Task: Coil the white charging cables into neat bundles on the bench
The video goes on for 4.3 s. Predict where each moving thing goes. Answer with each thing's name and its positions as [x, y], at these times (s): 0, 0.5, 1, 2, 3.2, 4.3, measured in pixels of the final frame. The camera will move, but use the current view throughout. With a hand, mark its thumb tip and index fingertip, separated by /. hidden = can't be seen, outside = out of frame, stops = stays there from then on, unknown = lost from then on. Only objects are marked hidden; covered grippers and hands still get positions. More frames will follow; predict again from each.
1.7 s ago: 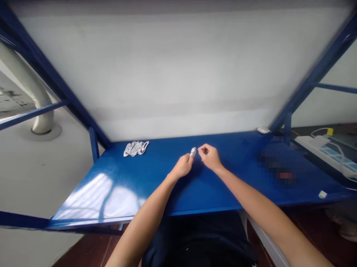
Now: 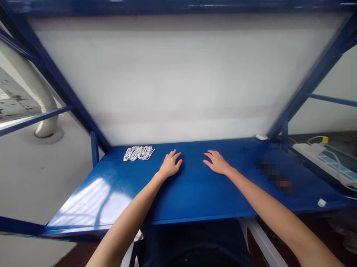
white charging cable: [150, 154] [150, 154] [150, 154] [152, 153] [183, 169] [185, 170]
left hand: [181, 160]/[180, 153] [183, 165]/[182, 157] [183, 165]/[182, 157] [172, 157]/[166, 151] [178, 162]/[182, 160] [183, 167]/[182, 172]
right hand: [204, 160]/[204, 154] [203, 164]/[203, 155] [203, 164]/[203, 155] [201, 165]/[202, 154] [201, 165]/[202, 155] [193, 171]/[190, 172]

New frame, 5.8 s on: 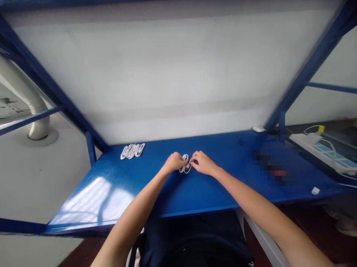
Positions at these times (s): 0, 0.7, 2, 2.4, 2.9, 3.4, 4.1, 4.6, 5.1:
white charging cable: [185, 164] [185, 164] [178, 161] [177, 159] [178, 158] [181, 157] [186, 161] [187, 161] [190, 159]
left hand: [185, 163]/[182, 167] [184, 161]/[183, 164] [163, 160]/[164, 158] [159, 162]/[159, 158] [138, 166]/[138, 164] [127, 167]/[126, 165] [181, 156]/[181, 156] [190, 162]/[188, 160] [188, 162]/[191, 157]
right hand: [190, 163]/[190, 163] [190, 163]/[190, 163] [198, 152]/[195, 156] [199, 154]/[200, 153] [222, 151]/[221, 152] [237, 151]/[236, 151] [193, 158]/[192, 156] [192, 160]/[192, 161] [192, 162]/[189, 155]

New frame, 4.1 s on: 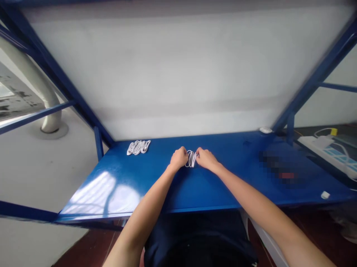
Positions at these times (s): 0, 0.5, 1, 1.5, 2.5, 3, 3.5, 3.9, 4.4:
white charging cable: [191, 159] [192, 159] [195, 157] [196, 160] [192, 155] [191, 157] [197, 157] [199, 159] [201, 159]
left hand: [186, 154]/[186, 154] [195, 160]/[193, 158] [193, 159]/[196, 155] [193, 161]/[192, 162] [189, 148]/[188, 156] [189, 148]/[190, 157] [198, 156]/[197, 160] [200, 163]/[196, 162] [200, 164]/[196, 165]
right hand: [198, 157]/[197, 154] [197, 158]/[197, 159] [197, 160]/[195, 153] [198, 161]/[199, 162] [193, 155]/[197, 158] [193, 150]/[197, 162] [198, 149]/[194, 152] [198, 150]/[195, 155] [205, 149]/[207, 154]

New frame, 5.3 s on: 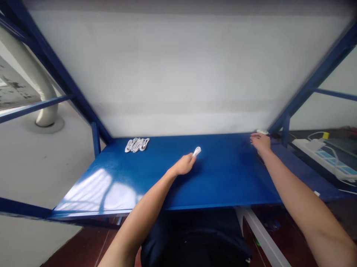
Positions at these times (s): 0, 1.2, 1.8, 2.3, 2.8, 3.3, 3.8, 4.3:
left hand: [197, 156]/[194, 163] [198, 163]/[195, 164] [195, 161]/[193, 155] [196, 155]/[197, 162] [197, 158]/[196, 162] stops
right hand: [251, 138]/[249, 136] [202, 151]/[201, 150] [199, 155]/[197, 156] [201, 152]/[201, 151] [199, 157]/[196, 158] [198, 158]/[194, 160] [200, 155]/[197, 155] [199, 158]/[197, 161]

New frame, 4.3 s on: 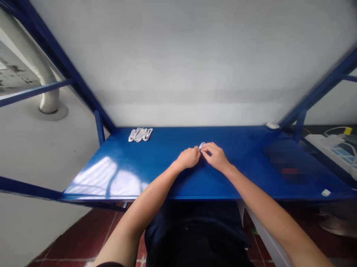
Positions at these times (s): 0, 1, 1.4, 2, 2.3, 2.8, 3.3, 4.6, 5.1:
left hand: [199, 152]/[198, 153] [204, 149]/[200, 153] [200, 143]/[201, 150] [203, 145]/[201, 151] stops
right hand: [203, 150]/[201, 153] [205, 149]/[199, 150] [204, 149]/[202, 149] [203, 148]/[203, 148] [203, 149]/[204, 148] [203, 150]/[198, 152] [203, 149]/[202, 150] [206, 148]/[204, 145] [204, 150]/[202, 152]

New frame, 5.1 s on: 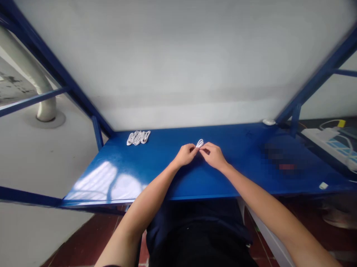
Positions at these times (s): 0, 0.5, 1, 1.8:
left hand: [199, 147]/[197, 153] [197, 149]/[197, 151] [190, 147]/[192, 145] [189, 154]/[183, 140]
right hand: [201, 149]/[199, 152] [203, 149]/[199, 146] [200, 143]/[199, 145] [200, 152]/[201, 139]

